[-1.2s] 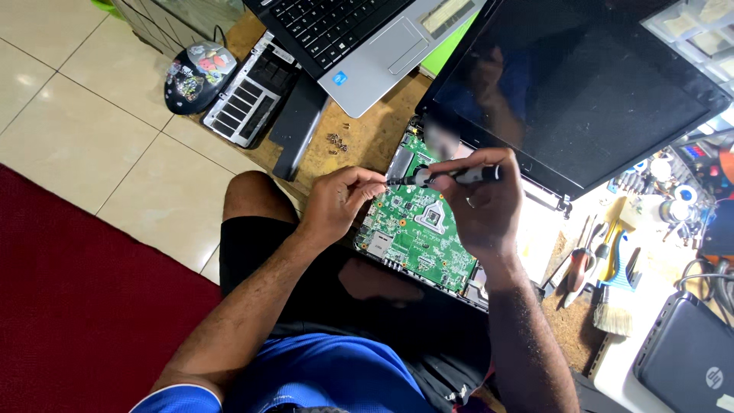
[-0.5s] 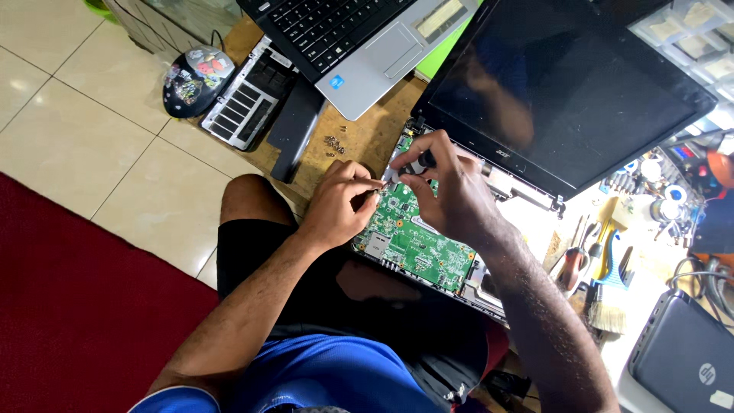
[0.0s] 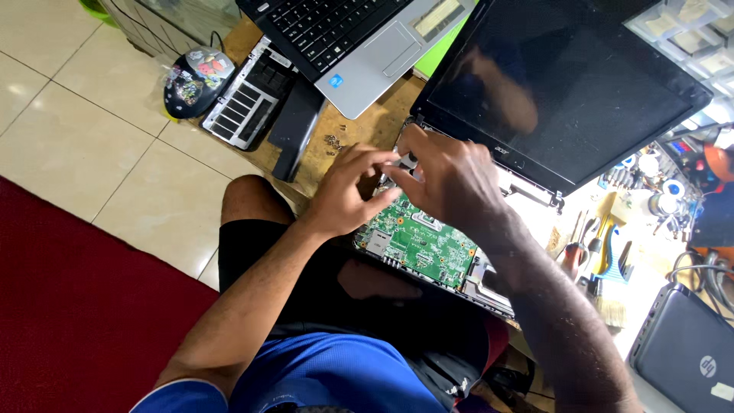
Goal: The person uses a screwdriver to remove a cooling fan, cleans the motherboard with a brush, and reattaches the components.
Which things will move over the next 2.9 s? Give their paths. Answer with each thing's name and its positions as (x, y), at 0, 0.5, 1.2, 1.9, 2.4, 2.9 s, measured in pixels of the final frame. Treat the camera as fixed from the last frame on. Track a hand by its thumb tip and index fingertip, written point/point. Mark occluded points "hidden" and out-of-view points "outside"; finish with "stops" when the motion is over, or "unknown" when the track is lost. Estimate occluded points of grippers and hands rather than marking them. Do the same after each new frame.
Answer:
left hand: (395, 191)/(397, 160) (410, 182)/(398, 162) (415, 183)/(398, 135) (390, 195)/(385, 177) (385, 183)/(383, 177) (382, 188)/(382, 171)
right hand: (390, 174)/(404, 158) (400, 170)/(402, 156) (403, 169)/(398, 150) (395, 172)/(404, 159) (398, 174)/(389, 157) (398, 174)/(390, 167)

